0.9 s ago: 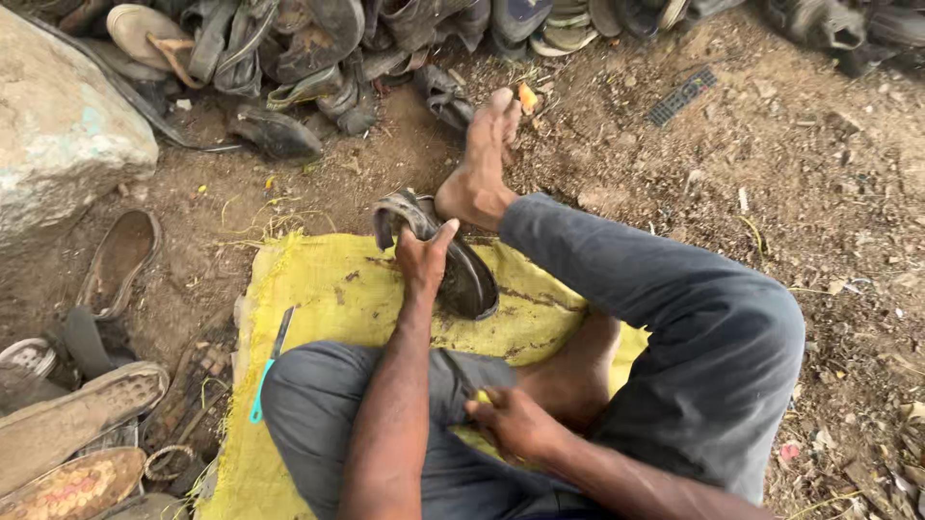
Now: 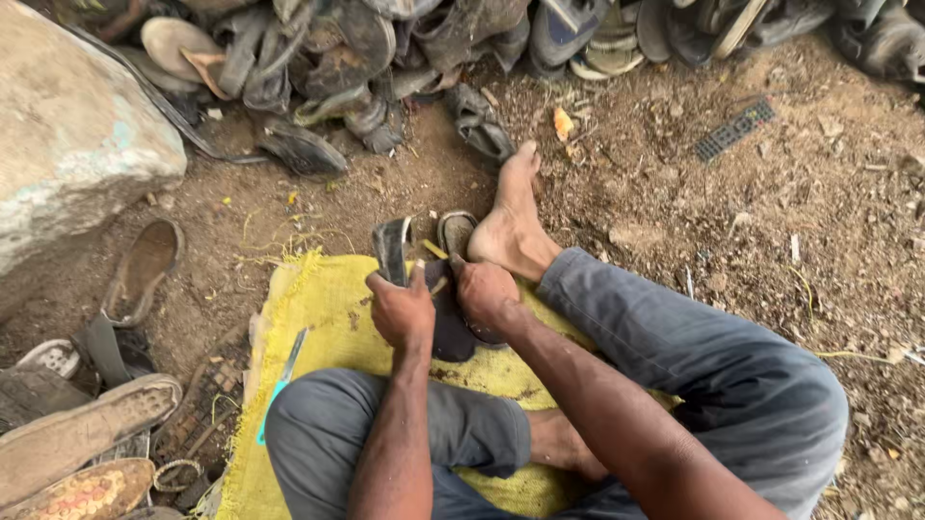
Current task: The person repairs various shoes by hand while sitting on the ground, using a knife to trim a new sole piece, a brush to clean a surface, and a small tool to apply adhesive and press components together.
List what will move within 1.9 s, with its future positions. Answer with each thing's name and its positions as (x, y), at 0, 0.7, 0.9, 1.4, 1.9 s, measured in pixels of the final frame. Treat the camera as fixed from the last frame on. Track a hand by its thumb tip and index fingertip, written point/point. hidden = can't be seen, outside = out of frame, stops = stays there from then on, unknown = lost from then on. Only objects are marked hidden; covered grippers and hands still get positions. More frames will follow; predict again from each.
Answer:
dark shoe upper: (431, 296) (428, 306) (428, 310) (404, 314) (400, 325)
yellow-handled knife: (445, 260) (473, 296) (463, 283) (471, 310) (457, 309)
left hand: (422, 270)/(385, 283) (410, 286)/(380, 299) (408, 294)/(383, 309) (388, 309)/(361, 332) (392, 323)/(372, 345)
right hand: (464, 278)/(469, 289) (482, 297)/(484, 305) (470, 308)/(478, 310) (489, 335)/(490, 326) (490, 315)/(478, 313)

